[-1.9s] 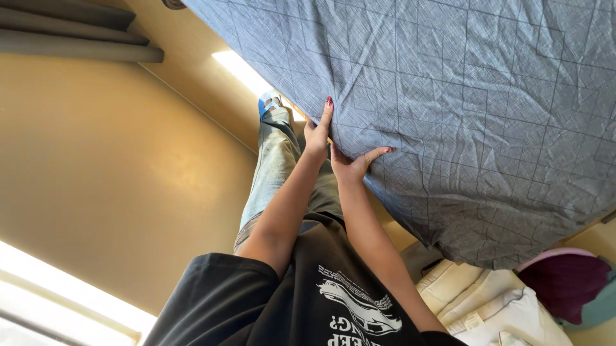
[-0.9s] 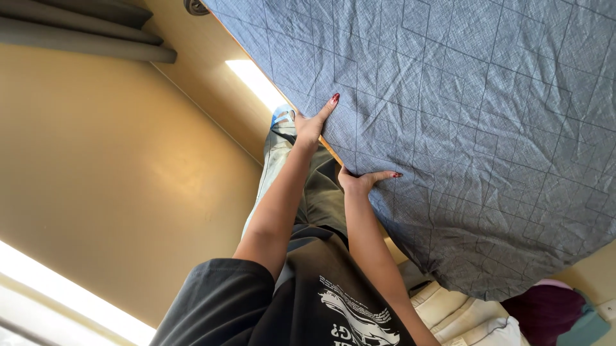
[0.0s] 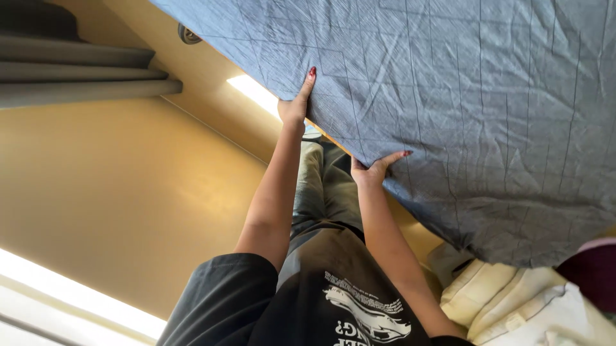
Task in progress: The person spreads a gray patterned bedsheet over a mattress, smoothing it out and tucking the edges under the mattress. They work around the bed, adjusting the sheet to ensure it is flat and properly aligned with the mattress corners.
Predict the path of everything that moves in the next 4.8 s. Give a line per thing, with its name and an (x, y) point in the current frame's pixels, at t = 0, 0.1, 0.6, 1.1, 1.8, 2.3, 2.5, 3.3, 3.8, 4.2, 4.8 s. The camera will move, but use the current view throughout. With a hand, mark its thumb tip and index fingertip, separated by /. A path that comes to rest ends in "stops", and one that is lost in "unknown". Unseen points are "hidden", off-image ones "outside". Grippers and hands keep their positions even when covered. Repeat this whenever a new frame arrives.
gray patterned bedsheet: (450, 96) (448, 102) (470, 128) (493, 131) (490, 140) (485, 146) (476, 142) (487, 137) (486, 115) (462, 113) (471, 122)
left hand: (312, 76)/(289, 81) (315, 76)/(290, 84) (372, 144)/(359, 148) (404, 161)/(380, 154) (412, 172)/(391, 166) (432, 200)/(416, 190) (432, 205)/(426, 206) (365, 193)/(363, 190) (356, 154)/(348, 142) (334, 142)/(318, 142) (342, 156)/(346, 157)
right hand: (407, 156)/(374, 151) (406, 155)/(377, 149) (436, 184)/(395, 177) (446, 190)/(414, 184) (448, 189)/(412, 188) (479, 230)/(441, 224) (476, 229)/(437, 231) (488, 245)/(449, 239) (414, 219)/(404, 214) (395, 188)/(382, 188) (448, 239)/(442, 238)

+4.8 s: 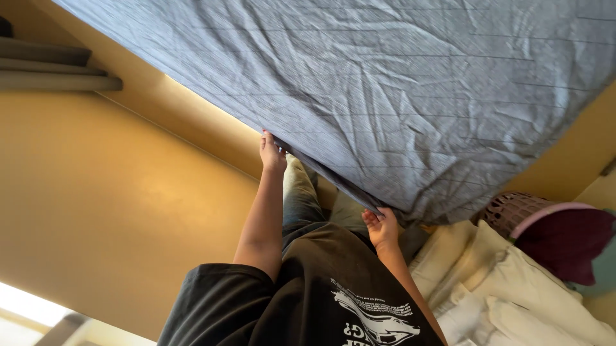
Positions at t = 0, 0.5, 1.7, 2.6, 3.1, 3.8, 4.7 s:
gray patterned bedsheet: (385, 82) (408, 116) (396, 128) (386, 93) (393, 73) (382, 58) (361, 70)
left hand: (265, 128)/(271, 130) (356, 184)/(357, 182) (335, 180)/(339, 179) (344, 190)/(348, 194) (286, 164)/(293, 162) (283, 141)/(283, 147) (288, 125)/(280, 133)
right hand: (380, 207)/(374, 207) (441, 212)/(442, 211) (473, 203)/(465, 213) (455, 206)/(445, 204) (432, 219)/(425, 218) (328, 189)/(323, 184) (292, 176)/(300, 151)

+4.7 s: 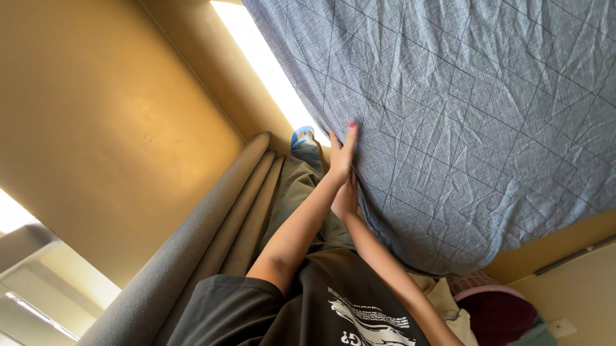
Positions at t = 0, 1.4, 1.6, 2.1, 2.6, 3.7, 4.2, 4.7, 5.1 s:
gray patterned bedsheet: (448, 111) (460, 128) (466, 132) (462, 116) (471, 121) (458, 153) stops
left hand: (353, 128)/(330, 130) (362, 136)/(334, 130) (368, 150)/(341, 148) (383, 160)/(349, 157) (397, 193)/(358, 187) (410, 221)/(369, 205) (411, 222)/(369, 204) (415, 215)/(367, 209) (413, 216)/(369, 210)
right hand: (328, 178)/(346, 157) (353, 209)/(357, 186) (352, 213)/(358, 193) (355, 212)/(359, 197) (356, 216)/(365, 196) (370, 238)/(381, 222) (369, 235)/(385, 218) (374, 242)/(385, 222) (380, 251)/(390, 233)

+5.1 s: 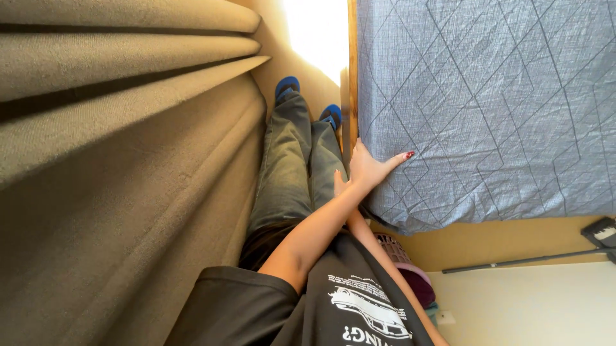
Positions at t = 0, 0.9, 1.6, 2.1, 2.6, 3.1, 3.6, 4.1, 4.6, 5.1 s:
gray patterned bedsheet: (486, 111) (510, 80) (549, 8) outside outside outside outside outside outside outside
left hand: (406, 160)/(356, 141) (394, 94)/(375, 83) outside outside outside outside outside outside outside outside
right hand: (344, 195)/(362, 181) (342, 152)/(351, 145) (335, 65)/(340, 63) (331, 38)/(356, 20) (343, 51)/(364, 51) (334, 44)/(347, 28) (335, 18)/(358, 7) (349, 28)/(353, 30) outside outside

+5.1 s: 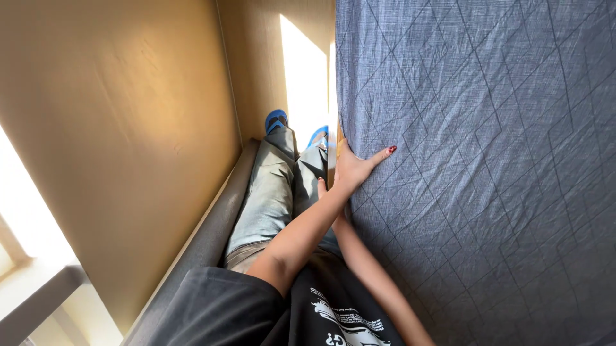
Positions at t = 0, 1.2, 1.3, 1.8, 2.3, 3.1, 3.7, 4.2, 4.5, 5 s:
gray patterned bedsheet: (486, 163) (491, 149) (496, 149) (495, 136) (491, 108) (498, 69) (520, 14) outside outside outside
left hand: (390, 152)/(347, 138) (399, 109)/(349, 93) (398, 108)/(351, 92) (400, 73)/(347, 48) (402, 58)/(351, 39) (410, 12)/outside outside outside outside outside
right hand: (319, 177)/(339, 163) (321, 148)/(335, 142) (321, 144)/(335, 132) (317, 140)/(329, 124) (319, 130)/(334, 120) (320, 91)/(338, 87) (317, 79)/(324, 69) (320, 28)/outside (321, 18)/outside (328, 4)/outside

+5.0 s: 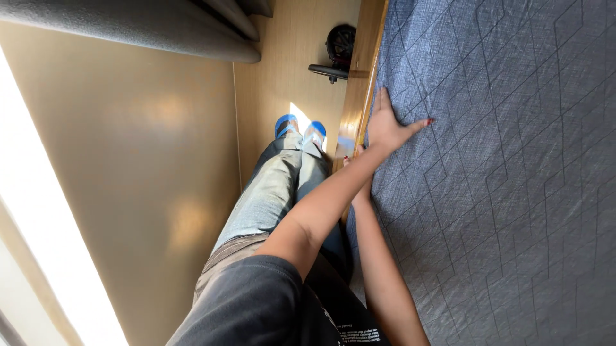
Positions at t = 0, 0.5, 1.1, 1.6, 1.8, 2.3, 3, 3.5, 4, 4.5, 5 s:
gray patterned bedsheet: (495, 173) (512, 149) (518, 148) (522, 145) (522, 146) (521, 154) (520, 154) (519, 146) (517, 148) (520, 154) (524, 136)
left hand: (427, 123)/(378, 86) (436, 84)/(379, 60) (364, 63)/(375, 69) (384, 77)/(384, 69) (377, 66)/(370, 67) (381, 84)/(374, 81) (403, 85)/(377, 83) (435, 103)/(375, 84) (428, 103)/(379, 84) (440, 87)/(378, 61) (435, 84)/(382, 63)
right hand: (347, 160)/(358, 147) (360, 156)/(347, 150) (346, 160)/(354, 145) (347, 158)/(354, 145) (346, 160)/(353, 145) (343, 159)/(349, 146) (348, 159)/(351, 148) (346, 154)/(352, 144) (346, 154)/(347, 146) (344, 156)/(344, 154) (426, 104)/(419, 92)

